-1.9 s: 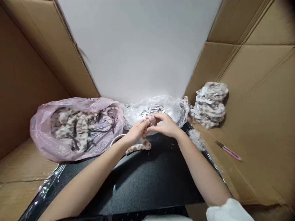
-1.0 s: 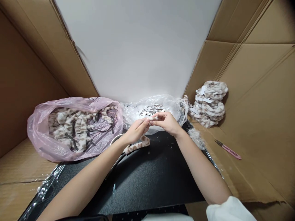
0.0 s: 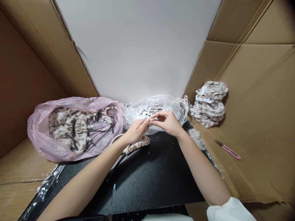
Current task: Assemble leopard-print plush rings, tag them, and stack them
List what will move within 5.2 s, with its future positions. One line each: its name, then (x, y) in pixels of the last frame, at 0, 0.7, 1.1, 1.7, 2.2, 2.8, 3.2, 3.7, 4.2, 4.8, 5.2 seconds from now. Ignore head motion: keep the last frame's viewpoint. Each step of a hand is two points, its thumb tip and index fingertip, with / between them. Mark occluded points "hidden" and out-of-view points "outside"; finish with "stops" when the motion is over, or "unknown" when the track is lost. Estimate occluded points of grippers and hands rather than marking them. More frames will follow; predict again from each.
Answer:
leopard-print plush tube with black elastic: (145, 139) (145, 139) (145, 138) (143, 141) (143, 140) (144, 141) (142, 139) (145, 126) (149, 133) (144, 142) (143, 143)
left hand: (151, 119)/(147, 129) (148, 119)/(146, 127) (150, 118)/(147, 128) (150, 117)/(145, 127) (148, 115)/(144, 129) (152, 119)/(145, 128) (153, 128)/(144, 136) (143, 131)/(136, 142) (140, 124)/(143, 115) (154, 121)/(151, 129) (154, 124)/(153, 131)
right hand: (148, 123)/(149, 120) (149, 126)/(147, 114) (150, 122)/(149, 121) (148, 122)/(148, 122) (148, 123)/(148, 119) (153, 120)/(154, 123) (160, 117)/(158, 120) (176, 108)/(175, 110) (172, 112)/(172, 114) (158, 119)/(157, 119) (157, 122)/(154, 122)

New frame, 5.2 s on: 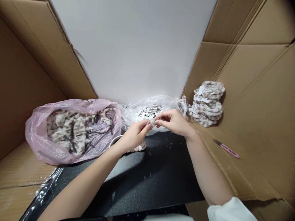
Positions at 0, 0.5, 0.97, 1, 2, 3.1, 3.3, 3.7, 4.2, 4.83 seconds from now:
leopard-print plush tube with black elastic: (142, 144) (142, 143) (143, 141) (143, 141) (140, 139) (139, 138) (141, 137) (143, 137) (144, 139) (144, 140)
left hand: (152, 125)/(151, 131) (151, 124)/(151, 131) (150, 120)/(147, 129) (149, 119)/(146, 128) (148, 119)/(145, 127) (146, 119)/(143, 127) (147, 117)/(145, 125) (146, 118)/(141, 124) (147, 116)/(142, 128) (148, 120)/(142, 128)
right hand: (155, 123)/(153, 123) (152, 126)/(149, 124) (149, 126)/(146, 122) (149, 126)/(146, 120) (150, 121)/(149, 120) (144, 122)/(147, 120) (144, 122)/(148, 121) (141, 124)/(145, 122) (141, 122)/(145, 124) (143, 120)/(144, 120)

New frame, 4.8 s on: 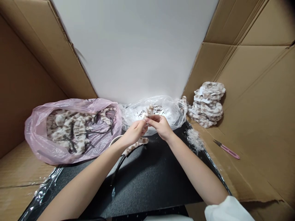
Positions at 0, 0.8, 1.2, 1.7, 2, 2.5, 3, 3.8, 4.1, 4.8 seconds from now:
leopard-print plush tube with black elastic: (144, 140) (143, 139) (143, 139) (144, 141) (143, 138) (143, 138) (139, 134) (139, 128) (133, 125) (132, 136)
left hand: (148, 121)/(142, 128) (144, 116)/(139, 124) (146, 117)/(142, 125) (149, 120)/(144, 126) (147, 118)/(142, 126) (152, 120)/(151, 126) (132, 104)/(134, 114) (115, 100)/(117, 105) (93, 94)/(99, 101) (97, 107)/(93, 112)
right hand: (144, 120)/(145, 121) (143, 120)/(143, 120) (143, 122)/(145, 120) (141, 125)/(144, 124) (145, 122)/(146, 117) (158, 108)/(156, 108) (134, 129)/(137, 133) (135, 127)/(142, 134) (135, 127)/(141, 134) (148, 135)/(154, 138)

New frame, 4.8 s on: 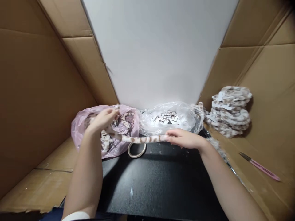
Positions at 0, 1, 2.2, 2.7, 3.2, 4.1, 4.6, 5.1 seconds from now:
leopard-print plush tube with black elastic: (148, 139) (156, 133) (145, 142) (157, 146) (159, 142) (159, 148) stops
left hand: (121, 111)/(118, 116) (126, 120)/(123, 125) (132, 101)/(138, 110) (158, 119)/(159, 128) (155, 114)/(157, 122) (153, 115)/(155, 125) (157, 118)/(158, 127) (158, 118)/(161, 128)
right hand: (164, 140)/(169, 143) (190, 115)/(186, 116) (142, 139)/(140, 144) (150, 131)/(148, 136) unknown

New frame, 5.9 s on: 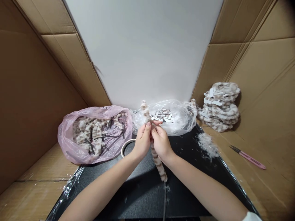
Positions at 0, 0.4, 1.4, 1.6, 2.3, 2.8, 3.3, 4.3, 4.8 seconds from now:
leopard-print plush tube with black elastic: (153, 145) (153, 145) (151, 149) (151, 149) (153, 135) (152, 135) (154, 139) (152, 142) (153, 142)
left hand: (151, 121)/(160, 123) (151, 123)/(159, 119) (150, 121)/(151, 125) (150, 121)/(151, 126) (149, 119)/(151, 120) (150, 119)/(151, 124) (155, 122)/(153, 132) (150, 120)/(152, 125) (153, 122)/(156, 125)

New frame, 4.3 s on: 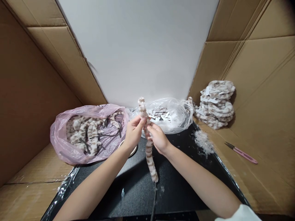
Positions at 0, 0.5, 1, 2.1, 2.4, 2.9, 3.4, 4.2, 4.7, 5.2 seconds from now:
left hand: (147, 118)/(149, 123) (149, 120)/(153, 123) (146, 118)/(150, 114) (149, 119)/(154, 119) (149, 120)/(151, 113) (150, 121)/(150, 112) (148, 119)/(151, 119) (151, 122)/(150, 129) (147, 118)/(148, 125) (139, 113)/(144, 116)
right hand: (144, 124)/(143, 126) (146, 122)/(145, 124) (146, 120)/(144, 123) (146, 121)/(143, 124) (146, 120)/(143, 122) (149, 118)/(145, 124) (145, 122)/(144, 126) (147, 119)/(143, 122) (143, 123)/(140, 123) (142, 126)/(144, 132)

